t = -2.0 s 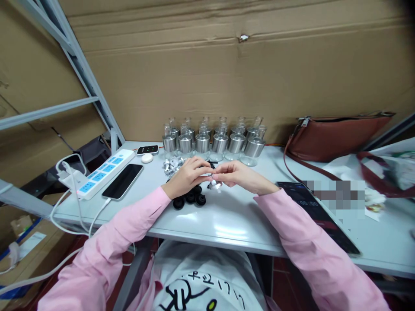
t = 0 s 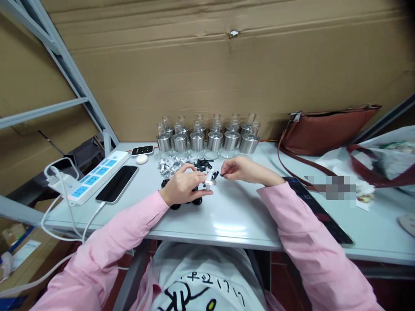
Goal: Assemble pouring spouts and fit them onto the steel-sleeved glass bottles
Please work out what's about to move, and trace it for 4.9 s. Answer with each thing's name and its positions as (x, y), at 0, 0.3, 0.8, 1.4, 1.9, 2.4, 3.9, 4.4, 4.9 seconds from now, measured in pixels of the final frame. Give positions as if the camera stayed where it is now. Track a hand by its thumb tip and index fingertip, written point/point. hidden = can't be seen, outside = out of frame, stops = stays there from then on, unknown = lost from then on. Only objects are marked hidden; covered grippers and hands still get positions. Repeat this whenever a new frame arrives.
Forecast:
silver pouring spout: (209, 181) (210, 180) (210, 179) (209, 179) (209, 178) (207, 176) (207, 179) (211, 168) (216, 163)
small black plug: (222, 175) (219, 167) (216, 167) (216, 167) (214, 166) hidden hidden hidden hidden
left hand: (212, 195)/(208, 182) (212, 195)/(208, 183) (212, 195)/(208, 182) (211, 193)/(208, 180) (212, 193)/(207, 180) (211, 193)/(207, 178) (210, 196)/(207, 179) (202, 184)/(204, 168) (198, 198)/(197, 198)
right hand: (225, 179)/(222, 177) (220, 168)/(217, 167) (216, 169)/(215, 165) (216, 170)/(215, 164) (217, 172)/(216, 166) (213, 165)/(204, 164) (214, 168)/(207, 170) (210, 164)/(207, 167) (217, 154)/(214, 160)

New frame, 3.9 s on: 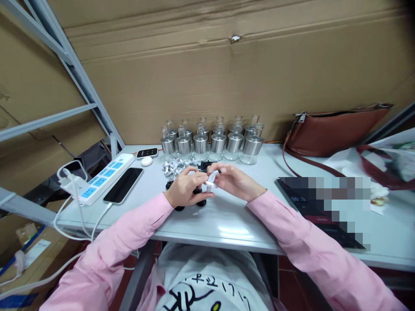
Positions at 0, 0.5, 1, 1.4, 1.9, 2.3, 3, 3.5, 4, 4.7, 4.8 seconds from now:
silver pouring spout: (211, 181) (215, 170) (220, 165) (225, 163) (227, 167) (229, 163) (218, 165) (214, 167) (205, 162) (204, 167) (204, 167)
round black stopper: (202, 203) (202, 203) (200, 200) (206, 191) (210, 179) (212, 177) (210, 175) (209, 175) (203, 169) (204, 173) (204, 173)
left hand: (214, 198)/(211, 181) (206, 185)/(208, 170) (202, 200)/(201, 200) (207, 188)/(204, 187) (203, 183)/(210, 177) (202, 180)/(210, 177) (206, 182)/(206, 179) (205, 182)/(208, 167) (199, 176)/(203, 162) (201, 179)/(201, 169) (201, 180)/(201, 169)
right hand: (218, 170)/(211, 172) (214, 166)/(211, 169) (221, 156)/(217, 162) (227, 151)/(223, 160) (225, 156)/(221, 165) (230, 151)/(223, 159) (218, 161)/(216, 160) (212, 165)/(209, 163) (205, 178)/(209, 156) (206, 182)/(203, 168) (207, 181)/(203, 169)

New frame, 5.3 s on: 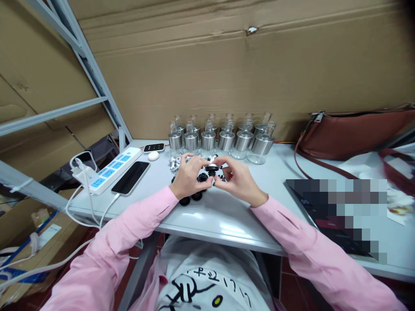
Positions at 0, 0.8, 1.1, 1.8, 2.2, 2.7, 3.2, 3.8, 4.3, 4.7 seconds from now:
round black stopper: (212, 169) (213, 167) (212, 171) (210, 174) (210, 175) (211, 175) (213, 171) (213, 171) (206, 176) (206, 174)
left hand: (210, 175)/(210, 166) (208, 174)/(209, 165) (207, 176)/(207, 171) (207, 179)/(202, 177) (207, 180)/(201, 180) (207, 180)/(202, 180) (208, 174)/(209, 167) (213, 177)/(215, 165) (209, 177)/(213, 170) (209, 176)/(212, 168)
right hand: (215, 177)/(213, 167) (216, 176)/(220, 165) (215, 178)/(213, 168) (216, 180)/(214, 172) (216, 180)/(216, 174) (216, 181)/(219, 174) (213, 177)/(218, 170) (219, 168)/(215, 167) (229, 173)/(225, 174) (228, 172)/(228, 174)

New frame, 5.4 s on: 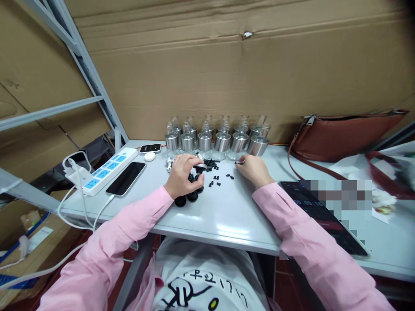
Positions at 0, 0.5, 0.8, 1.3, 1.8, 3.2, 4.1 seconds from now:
silver pouring spout: (200, 164) (201, 165) (201, 164) (203, 164) (203, 164) (192, 153) (184, 148)
round black stopper: (199, 170) (200, 171) (200, 171) (201, 170) (201, 170) (191, 162) (184, 155)
left hand: (202, 173)/(203, 165) (202, 174)/(204, 165) (202, 174)/(204, 165) (203, 174)/(205, 166) (204, 174)/(205, 165) (195, 166)/(194, 157) (188, 159)/(186, 150)
right hand: (240, 164)/(239, 163) (235, 164)/(234, 166) (225, 160)/(220, 162) (235, 163)/(235, 169) (227, 170)/(214, 168) (234, 175)/(225, 175) (211, 185)/(209, 187)

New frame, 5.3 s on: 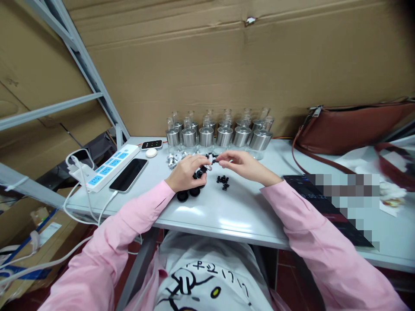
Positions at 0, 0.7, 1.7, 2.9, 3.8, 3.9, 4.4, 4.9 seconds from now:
thin black spout lever: hidden (221, 162) (223, 159) (209, 162) (208, 164) (208, 164) (209, 160) (212, 162)
left hand: (203, 172)/(210, 165) (203, 170)/(208, 162) (198, 168)/(200, 164) (198, 170)/(207, 146) (199, 170)/(207, 151) (199, 170)/(207, 151) (198, 173)/(209, 153) (199, 174)/(213, 158)
right hand: (219, 162)/(215, 162) (223, 166)/(217, 166) (225, 161)/(227, 162) (209, 163)/(215, 164) (210, 164)/(216, 167) (210, 164)/(217, 167) (209, 167)/(203, 161) (210, 172)/(209, 166)

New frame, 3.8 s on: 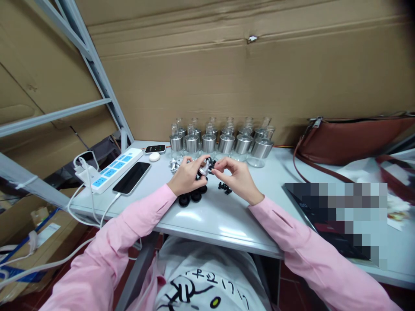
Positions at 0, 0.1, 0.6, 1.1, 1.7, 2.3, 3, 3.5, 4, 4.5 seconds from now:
silver pouring spout: (204, 169) (204, 169) (206, 171) (207, 173) (209, 173) (218, 162) (233, 149) (239, 149) (239, 153) (239, 153)
round black stopper: hidden hidden hidden hidden hidden (214, 164) (227, 151) (234, 153) (235, 158) (233, 160)
steel-sleeved glass bottle: (177, 143) (177, 143) (177, 143) (177, 143) (177, 143) (177, 143) (174, 139) (215, 182) (219, 191) (221, 194)
thin black spout lever: (211, 170) (211, 170) (212, 166) (214, 168) (217, 168) (225, 155) (243, 145) (247, 141) (245, 141) (250, 138)
left hand: (201, 176)/(210, 157) (201, 176)/(210, 158) (200, 178)/(212, 160) (201, 179)/(215, 164) (202, 180)/(219, 164) (196, 156)/(185, 130) (180, 141)/(168, 130) (227, 194)/(209, 141) (228, 203)/(217, 154) (229, 204)/(222, 156)
right hand: (213, 170)/(218, 173) (212, 170)/(219, 173) (211, 173)/(206, 167) (212, 178)/(211, 172) (210, 177)/(209, 171) (221, 160)/(219, 159) (236, 148)/(237, 150) (243, 144)/(240, 145) (243, 145)/(241, 142) (248, 145)/(249, 135)

